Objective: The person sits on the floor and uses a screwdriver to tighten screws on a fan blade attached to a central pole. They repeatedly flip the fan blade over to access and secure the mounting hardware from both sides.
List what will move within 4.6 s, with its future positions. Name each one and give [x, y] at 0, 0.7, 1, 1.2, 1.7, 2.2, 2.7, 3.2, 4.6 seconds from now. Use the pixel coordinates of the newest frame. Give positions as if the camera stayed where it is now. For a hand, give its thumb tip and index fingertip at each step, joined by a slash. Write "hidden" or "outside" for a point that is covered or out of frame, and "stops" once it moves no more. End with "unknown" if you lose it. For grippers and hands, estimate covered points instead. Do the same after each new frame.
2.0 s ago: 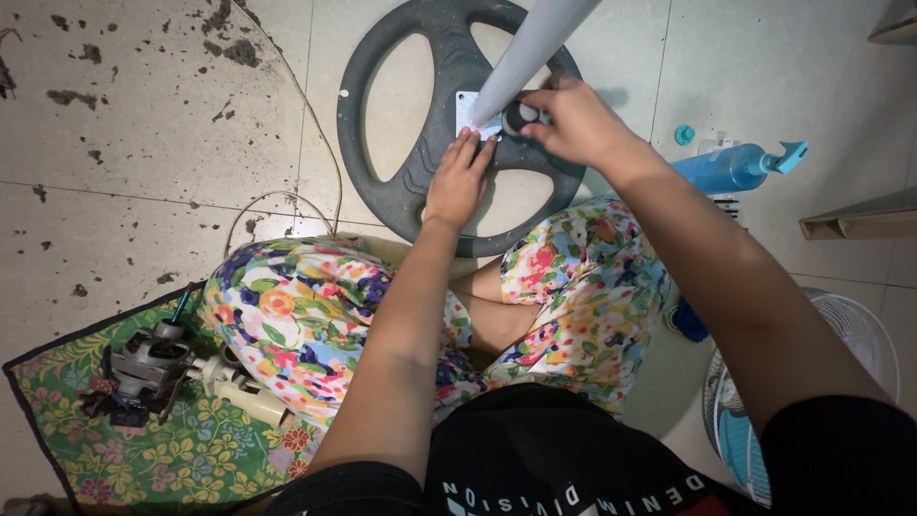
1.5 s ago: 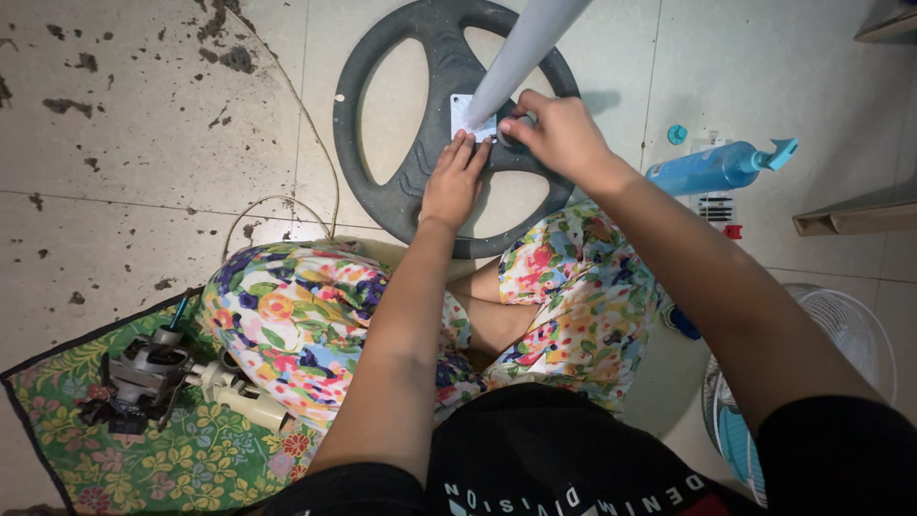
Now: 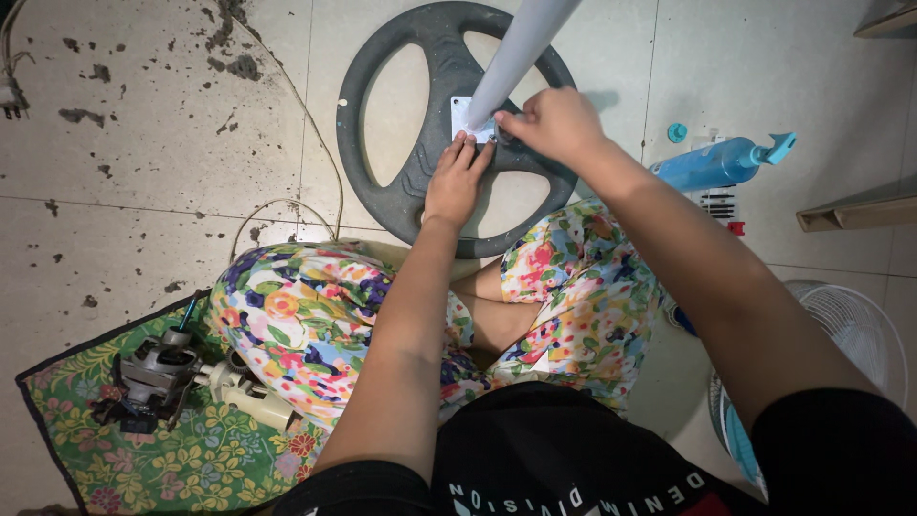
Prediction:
stubby black and grey screwdriver: [510, 128] [509, 128] [512, 124] [514, 120] [517, 120] [520, 119] [515, 120] [516, 120] [528, 123]
right hand: [499, 120]/[538, 132] [515, 146]/[504, 109] [514, 129]/[513, 106] [521, 141]/[516, 106] [513, 121]/[515, 90] [527, 133]/[525, 103] [506, 117]/[515, 91] [514, 141]/[517, 111] [516, 136]/[530, 105]

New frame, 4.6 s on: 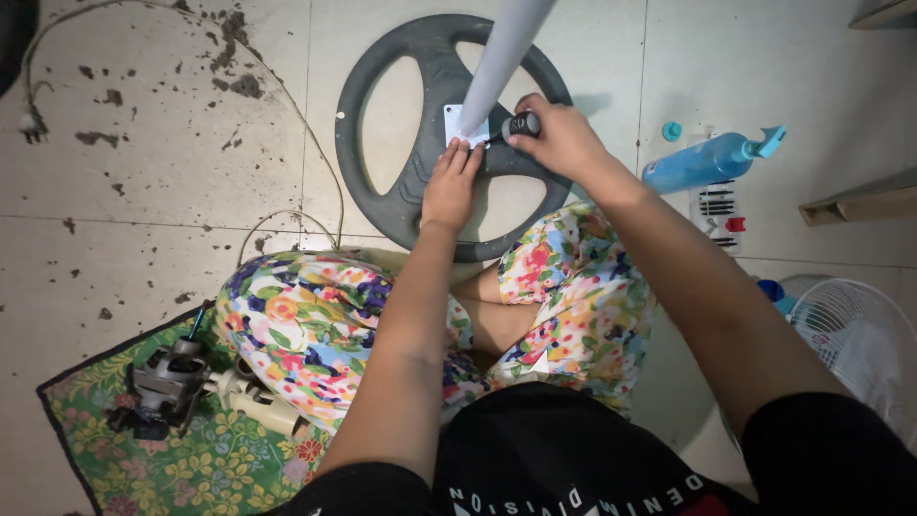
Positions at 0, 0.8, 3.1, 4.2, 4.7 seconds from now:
dark round fan base with white pole: [456, 136] [457, 121] [511, 94] [391, 128] [408, 183]
stubby black and grey screwdriver: [519, 126] [624, 216] [677, 153] [315, 495] [318, 479]
left hand: [468, 179]/[480, 143] [518, 11]/outside unknown
right hand: [507, 140]/[520, 109] [626, 234]/[631, 209] [723, 90]/[700, 88] outside outside

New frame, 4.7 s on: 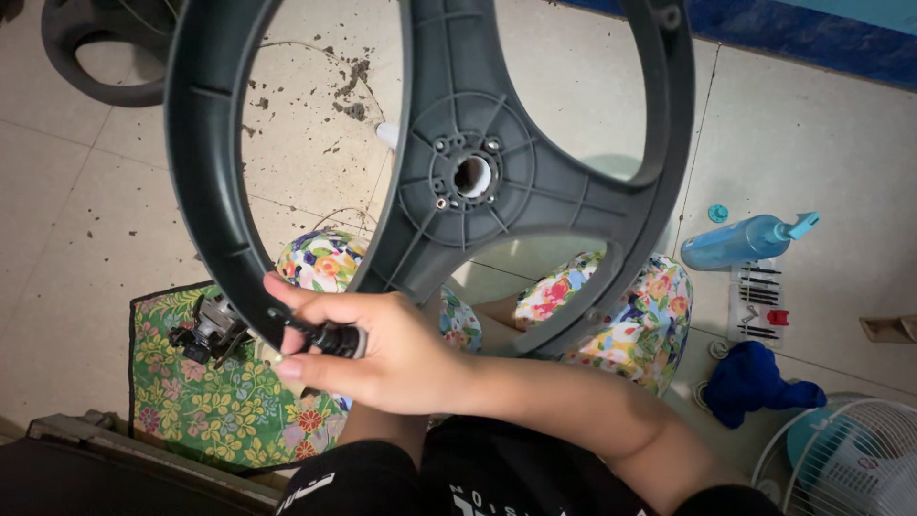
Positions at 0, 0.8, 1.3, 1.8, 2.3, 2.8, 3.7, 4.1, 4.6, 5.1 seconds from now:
dark round fan base with white pole: [461, 169] [464, 263] [541, 191] [532, 203] [527, 210] [529, 213] [527, 218] [528, 218] [526, 220] [521, 221]
stubby black and grey screwdriver: [332, 338] [558, 269] [599, 184] [582, 178] [569, 190] [569, 190] [557, 205] [562, 202] [563, 193] [559, 203]
left hand: [378, 135]/[384, 124] [439, 279]/[429, 239] [501, 170]/[510, 161] [502, 181]/[519, 175] [504, 201]/[524, 196] [510, 204]/[525, 197] [514, 224]/[527, 203] [521, 236]/[530, 203] [512, 234]/[522, 204] [511, 236]/[522, 204]
right hand: [292, 376]/[300, 367] [508, 271]/[507, 256] [573, 177]/[575, 173] [550, 181]/[549, 171] [539, 195]/[540, 184] [541, 191]/[540, 178] [534, 200]/[544, 189] [537, 198]/[547, 183] [531, 198]/[542, 186] [531, 210]/[534, 188]

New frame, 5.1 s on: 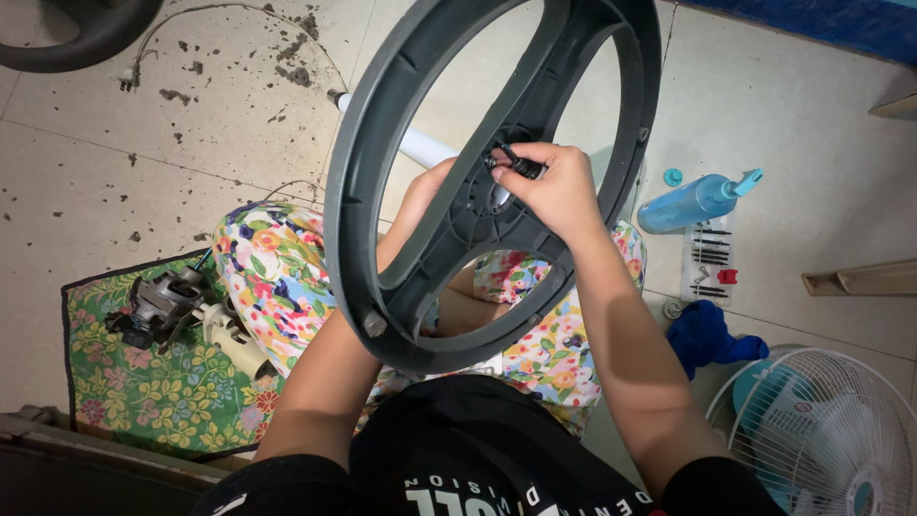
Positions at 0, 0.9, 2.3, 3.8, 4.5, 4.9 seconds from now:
dark round fan base with white pole: [487, 183] [492, 181] [489, 181] [464, 183] [466, 183] [473, 179]
stubby black and grey screwdriver: [524, 166] [544, 173] [537, 193] [480, 238] [518, 251] [532, 254]
small metal nut: hidden [523, 156] [507, 186] [457, 221] [512, 213] [528, 218]
left hand: [477, 196]/[487, 166] [483, 192]/[496, 166] [473, 185]/[485, 169] [435, 166]/[454, 161] [434, 161]/[454, 159] [443, 156]/[463, 155]
right hand: [498, 173]/[500, 151] [532, 156]/[528, 142] [507, 194]/[511, 179] [463, 225]/[463, 215] [522, 219]/[515, 219] [541, 216]/[536, 224]

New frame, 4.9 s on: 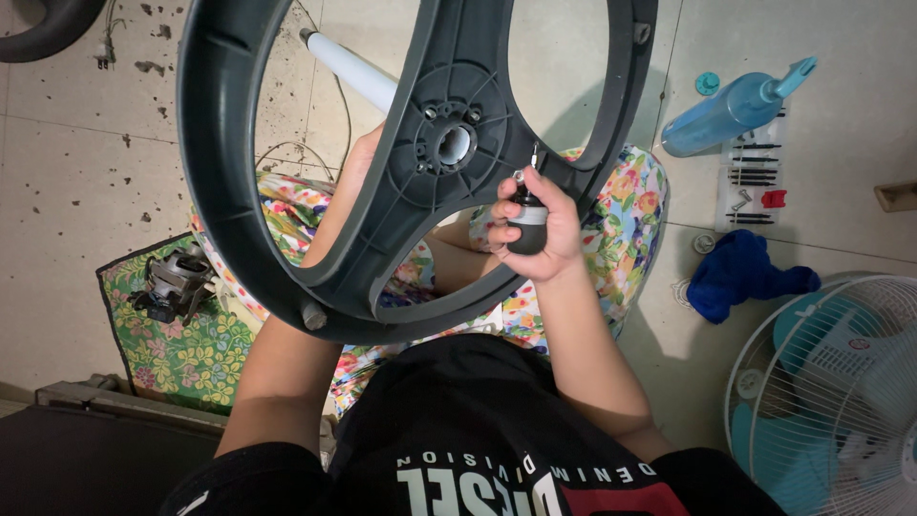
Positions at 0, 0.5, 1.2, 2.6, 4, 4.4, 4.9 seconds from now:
stubby black and grey screwdriver: [527, 219] [513, 134] [490, 112] [477, 139] [482, 96] [486, 95] [487, 90]
small metal nut: [519, 176] [475, 124] hidden hidden hidden hidden hidden
left hand: [403, 119]/[428, 112] [407, 123]/[439, 122] [432, 148]/[445, 129] [434, 154]/[445, 130] [429, 150]/[438, 116] [427, 137]/[446, 117] [425, 130]/[443, 122]
right hand: [534, 171]/[528, 184] [481, 133]/[478, 133] [451, 117]/[459, 99] [449, 129]/[458, 114] [455, 116]/[459, 100] stops

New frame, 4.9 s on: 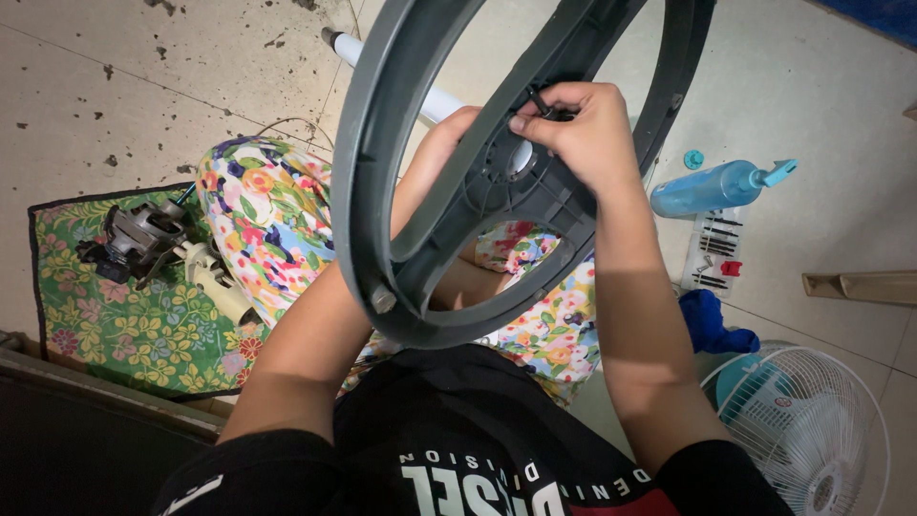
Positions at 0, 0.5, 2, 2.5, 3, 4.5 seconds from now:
dark round fan base with white pole: [506, 152] [507, 147] [486, 144] [489, 148] [489, 151] [496, 155]
stubby black and grey screwdriver: [552, 110] [548, 99] [513, 164] [534, 155] [529, 165] [548, 138]
left hand: [485, 131]/[502, 128] [485, 117]/[506, 110] [470, 114]/[483, 110] [474, 116]/[484, 109] [475, 117]/[487, 112] [473, 125]/[488, 122]
right hand: [519, 127]/[524, 114] [517, 119]/[522, 107] [496, 155]/[509, 113] [512, 149]/[519, 119] [508, 154]/[512, 121] [516, 131]/[513, 124]

